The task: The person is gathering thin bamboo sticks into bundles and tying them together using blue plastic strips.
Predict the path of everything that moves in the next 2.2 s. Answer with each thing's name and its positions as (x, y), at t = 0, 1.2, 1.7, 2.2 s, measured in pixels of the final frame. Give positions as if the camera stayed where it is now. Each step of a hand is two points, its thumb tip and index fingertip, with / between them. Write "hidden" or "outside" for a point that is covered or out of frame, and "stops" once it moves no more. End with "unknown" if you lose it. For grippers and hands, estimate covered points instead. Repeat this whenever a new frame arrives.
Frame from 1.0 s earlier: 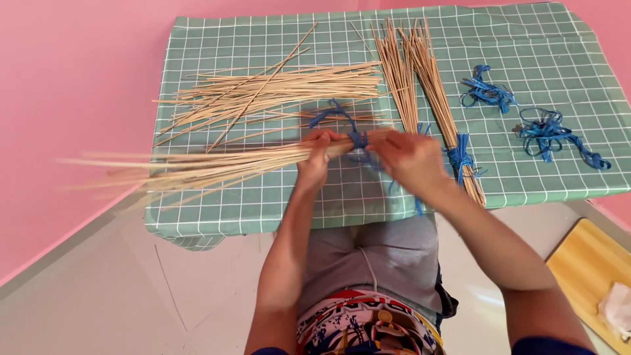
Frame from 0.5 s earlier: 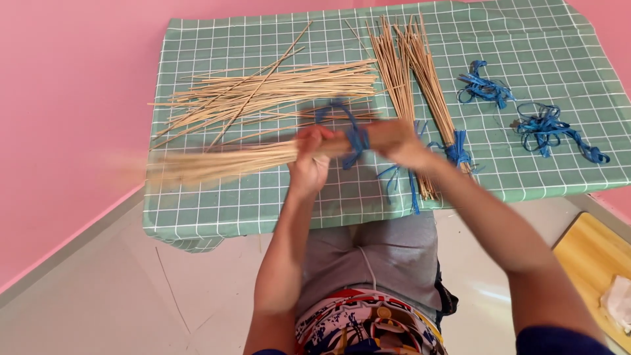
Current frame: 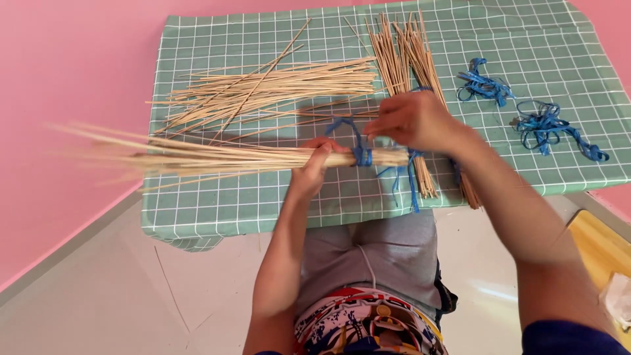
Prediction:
bundle of thin bamboo sticks: (256, 159) (238, 164) (256, 157) (250, 161)
blue plastic strip: (362, 155) (345, 132) (365, 157) (362, 156)
left hand: (326, 144)/(336, 152) (315, 127)/(327, 135) (330, 141)/(344, 151) (343, 149)/(340, 158)
right hand: (371, 131)/(372, 131) (356, 175)/(347, 165) (368, 149)/(362, 147) (373, 142)/(381, 148)

